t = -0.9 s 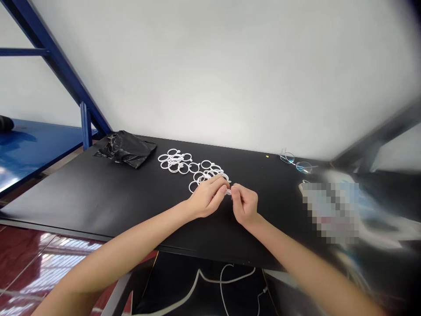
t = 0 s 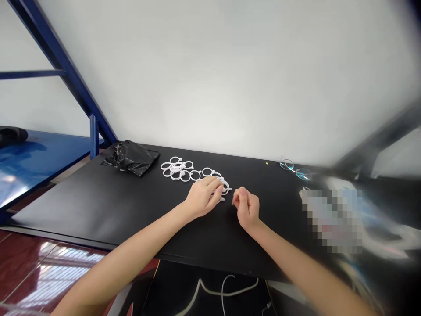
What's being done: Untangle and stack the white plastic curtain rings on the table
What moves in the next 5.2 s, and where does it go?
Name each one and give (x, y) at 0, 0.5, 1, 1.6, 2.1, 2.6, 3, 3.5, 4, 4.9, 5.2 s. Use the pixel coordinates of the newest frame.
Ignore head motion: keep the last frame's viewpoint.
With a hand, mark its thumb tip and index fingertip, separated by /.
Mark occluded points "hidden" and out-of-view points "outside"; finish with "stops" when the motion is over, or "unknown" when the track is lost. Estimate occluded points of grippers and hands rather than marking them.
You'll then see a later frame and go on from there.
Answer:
pile of white curtain rings: (213, 179) (213, 179) (204, 182) (227, 187) (231, 185) (236, 189) stops
bunch of white curtain rings: hidden hidden hidden hidden hidden (218, 187) (215, 180) (199, 184) (210, 175) (224, 170) (222, 175)
left hand: (221, 187)/(222, 191) (186, 159)/(185, 155) (191, 162)/(192, 158) (223, 162)/(230, 163) (209, 192)/(219, 178) (211, 191)/(221, 188) (213, 177)/(221, 176) (196, 180)/(201, 181) (209, 172)/(215, 173) (221, 168)/(230, 170) (232, 167)/(235, 166)
right hand: (241, 191)/(235, 205) (222, 194)/(224, 184) (197, 189)/(204, 169) (230, 196)/(229, 182) (246, 182)/(242, 182) (244, 183)/(242, 185) (245, 182)/(242, 186) (245, 183)/(243, 187) (246, 182)/(243, 186) stops

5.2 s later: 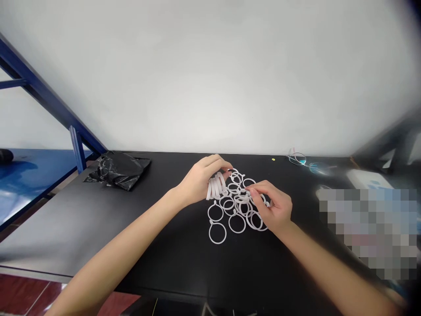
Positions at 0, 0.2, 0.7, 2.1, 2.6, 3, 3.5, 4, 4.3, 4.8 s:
bunch of white curtain rings: (216, 186) (220, 194) (218, 187) (230, 194) (231, 205) (238, 208) (233, 216) (239, 218) (236, 227) (235, 225)
left hand: (229, 174)/(232, 173) (230, 184)/(234, 186) (225, 180)/(228, 181) (249, 190)/(256, 183) (244, 204)/(249, 203) (232, 214)/(244, 206) (228, 224)/(234, 216) (231, 221)/(232, 216) (232, 227)/(239, 218) (240, 225)/(241, 227)
right hand: (253, 191)/(248, 194) (247, 192)/(242, 191) (248, 189)/(244, 190) (238, 213)/(246, 188) (226, 220)/(233, 199) (227, 226)/(233, 227) (227, 217)/(225, 237) (224, 235)/(231, 249) (232, 221)/(224, 253) (232, 234)/(231, 269)

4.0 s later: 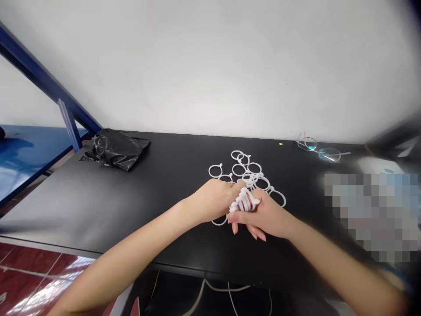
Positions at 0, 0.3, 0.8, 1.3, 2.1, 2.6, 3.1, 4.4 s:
bunch of white curtain rings: (244, 202) (241, 210) (241, 207) (238, 204) (245, 195) (249, 194) (243, 196) (170, 165)
left hand: (234, 204)/(235, 200) (235, 210)/(243, 202) (245, 209)/(246, 211) (246, 204)/(240, 210) (234, 197)/(225, 207) (238, 194)/(227, 211) (240, 199)/(246, 197) (214, 193)/(217, 175)
right hand: (228, 217)/(235, 231) (238, 205)/(227, 235) (238, 218)/(235, 251) (236, 212)/(234, 246) (242, 198)/(242, 230) (246, 201)/(236, 226) (249, 197)/(237, 224) (255, 188)/(246, 176)

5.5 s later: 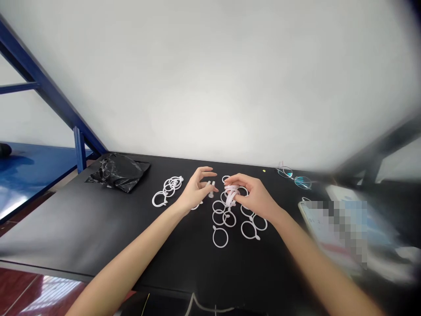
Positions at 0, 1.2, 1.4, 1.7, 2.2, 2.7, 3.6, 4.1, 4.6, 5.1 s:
bunch of white curtain rings: (231, 195) (217, 194) (219, 195) (218, 196) (218, 196) (215, 197) (213, 196) (216, 205) (218, 202) (215, 198)
left hand: (214, 187)/(212, 172) (215, 188)/(215, 177) (217, 191)/(216, 178) (221, 200)/(217, 180) (218, 195)/(217, 180) (214, 187)/(217, 179) (209, 182)/(220, 182) (209, 186)/(222, 190) (217, 205)/(222, 189) (212, 199)/(220, 195)
right hand: (234, 194)/(226, 185) (221, 193)/(222, 189) (223, 195)/(224, 190) (223, 198)/(223, 193) (223, 197)/(226, 192) (224, 194)/(224, 195) (219, 207)/(217, 185) (218, 204)/(217, 207) (213, 210)/(221, 201) (212, 213)/(218, 190)

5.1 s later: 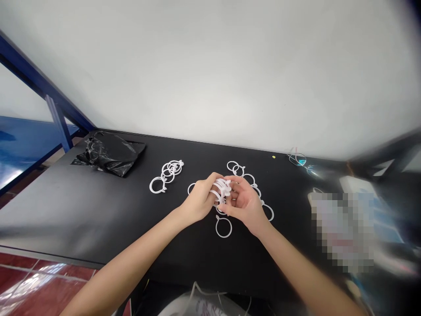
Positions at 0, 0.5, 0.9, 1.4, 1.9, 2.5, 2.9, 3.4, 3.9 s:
bunch of white curtain rings: (221, 190) (218, 186) (220, 190) (228, 195) (227, 203) (222, 202) (222, 205) (222, 202) (219, 207)
left hand: (217, 190)/(226, 186) (228, 189)/(231, 184) (230, 192)/(234, 185) (226, 198)/(237, 194) (228, 202)/(243, 186) (222, 206)/(227, 204) (220, 207)/(224, 206) (221, 205)/(223, 207) (233, 201)/(226, 210)
right hand: (218, 207)/(225, 180) (216, 212)/(224, 177) (216, 210)/(226, 190) (221, 208)/(224, 207) (219, 202)/(222, 218) (215, 212)/(214, 221) (215, 205)/(214, 222) (218, 204)/(215, 227) (218, 215)/(219, 249)

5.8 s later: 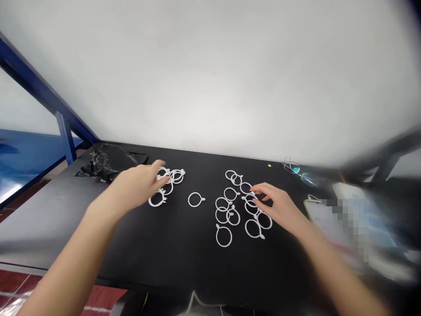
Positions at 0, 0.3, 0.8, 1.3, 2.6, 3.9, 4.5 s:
bunch of white curtain rings: hidden hidden (222, 199) (222, 204) (214, 196) (210, 200) (214, 202)
bunch of white curtain rings: (252, 202) (252, 203) (254, 201) (250, 225) (241, 207) (230, 196) (231, 202)
left hand: (172, 179)/(168, 171) (202, 211)/(203, 203) (222, 206)/(223, 212) (216, 206)/(224, 202) (216, 200)/(216, 190) (210, 184)/(222, 185) (227, 211)/(228, 190)
right hand: (255, 198)/(250, 193) (256, 210)/(253, 205) (258, 208)/(256, 212) (252, 232)/(255, 240) (240, 214)/(241, 207) (230, 209)/(233, 202) (231, 209)/(234, 198)

